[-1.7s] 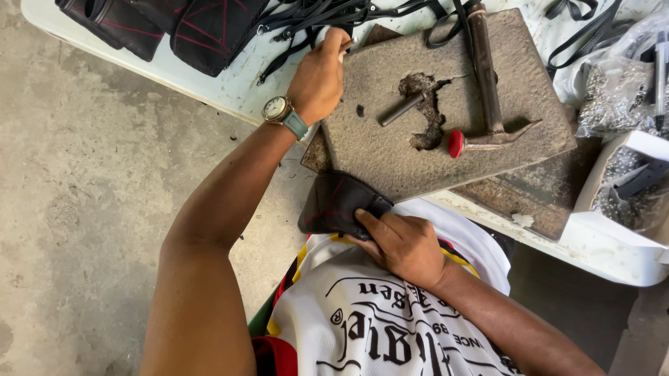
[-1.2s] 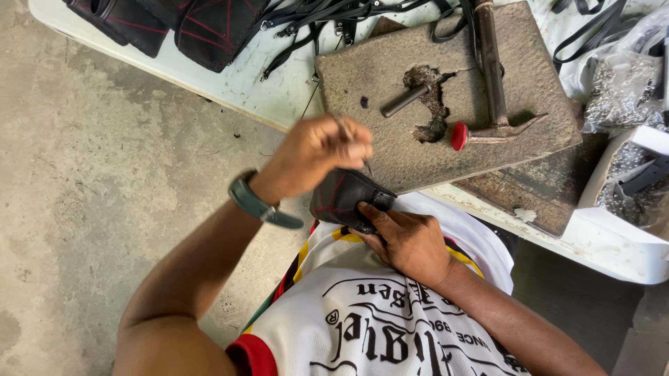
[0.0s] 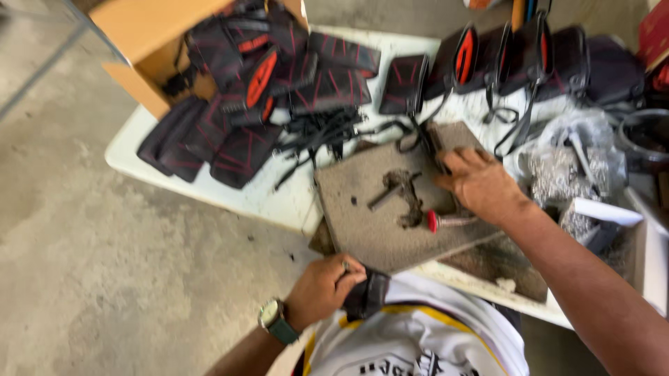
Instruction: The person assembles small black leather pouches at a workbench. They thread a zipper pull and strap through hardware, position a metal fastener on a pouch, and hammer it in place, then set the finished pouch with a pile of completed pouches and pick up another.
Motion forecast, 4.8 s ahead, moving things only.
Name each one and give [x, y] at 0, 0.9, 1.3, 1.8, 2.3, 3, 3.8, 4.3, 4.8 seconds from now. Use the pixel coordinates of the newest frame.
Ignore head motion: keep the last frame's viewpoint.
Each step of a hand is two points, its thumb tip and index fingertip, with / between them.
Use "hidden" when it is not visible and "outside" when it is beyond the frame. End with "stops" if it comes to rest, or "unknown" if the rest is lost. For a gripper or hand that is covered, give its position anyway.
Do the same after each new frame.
black leather pouch without strap: [366, 294] [368, 293] [369, 291] [369, 291] [358, 304] [360, 280] [362, 279] [352, 274] [354, 285]
thin metal punch: [346, 267] [359, 268] [364, 266] [356, 272] [351, 260] [339, 227] [359, 195] [353, 195] [360, 231]
hammer with red-capped head: [450, 188] [462, 210] [570, 224] [488, 186] [474, 202] stops
left hand: [361, 274]/[357, 271] [366, 276]/[363, 271] [369, 275]/[365, 268] [365, 279]/[362, 264] [366, 270]/[351, 270] [354, 231]/[344, 234] [371, 206]/[357, 209] [364, 206]/[360, 208] [365, 247]/[361, 244]
right hand: [459, 186]/[435, 178] [442, 215]/[448, 196] [441, 247]/[424, 230] [474, 188]/[466, 163] [367, 318]/[364, 295] [345, 317]/[349, 285] [375, 300]/[394, 275] [358, 289]/[360, 266] [362, 290]/[364, 266]

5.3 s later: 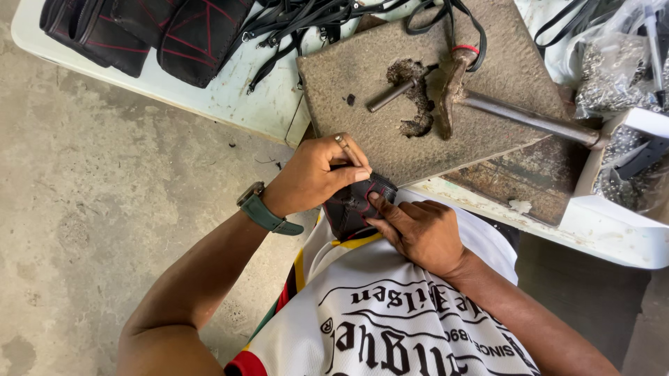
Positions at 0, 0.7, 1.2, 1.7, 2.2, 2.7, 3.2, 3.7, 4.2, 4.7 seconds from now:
black leather pouch without strap: [356, 207] [356, 208] [359, 208] [358, 210] [359, 210] [358, 211] [359, 212] [347, 218] [339, 226] [396, 224]
thin metal punch: [350, 154] [355, 155] [361, 162] [362, 169] [364, 168] [363, 173] [360, 171] [350, 161] [339, 91] hidden
hammer with red-capped head: [507, 114] [507, 114] [501, 109] [518, 60] outside outside [558, 96] [551, 99] stops
left hand: [363, 174]/[361, 169] [364, 177]/[355, 169] [367, 181]/[363, 176] [365, 186]/[363, 183] [367, 186]/[365, 182] [366, 190]/[362, 187] [364, 188]/[364, 182] [354, 180]/[357, 175] [352, 99]/[337, 113] [356, 101]/[331, 100]
right hand: [372, 226]/[374, 196] [373, 227]/[375, 198] [482, 112]/[494, 93] [489, 87]/[531, 60] outside/[655, 80] [599, 137]/[604, 125] [542, 106]/[552, 72] [351, 235]/[344, 201] [363, 250]/[369, 231] [429, 252]/[462, 231]

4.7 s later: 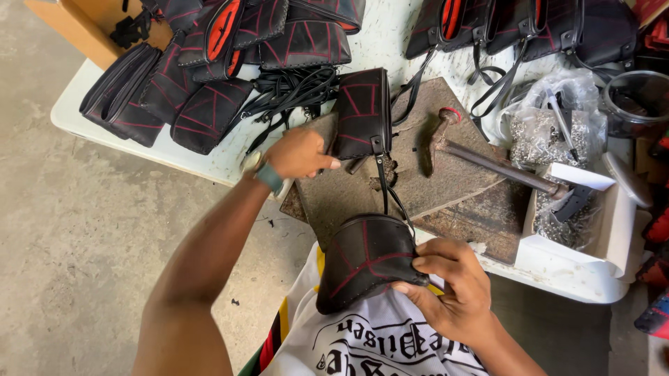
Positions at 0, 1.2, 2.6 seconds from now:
black leather pouch without strap: [366, 261] [419, 216] [371, 145]
worn gray-brown work slab: [389, 163] [404, 135] [416, 123]
left hand: [335, 161]/[314, 161] [338, 136]/[318, 101] [361, 166]/[344, 113]
right hand: [397, 286]/[421, 263] [442, 254]/[475, 245] [548, 136]/[569, 120]

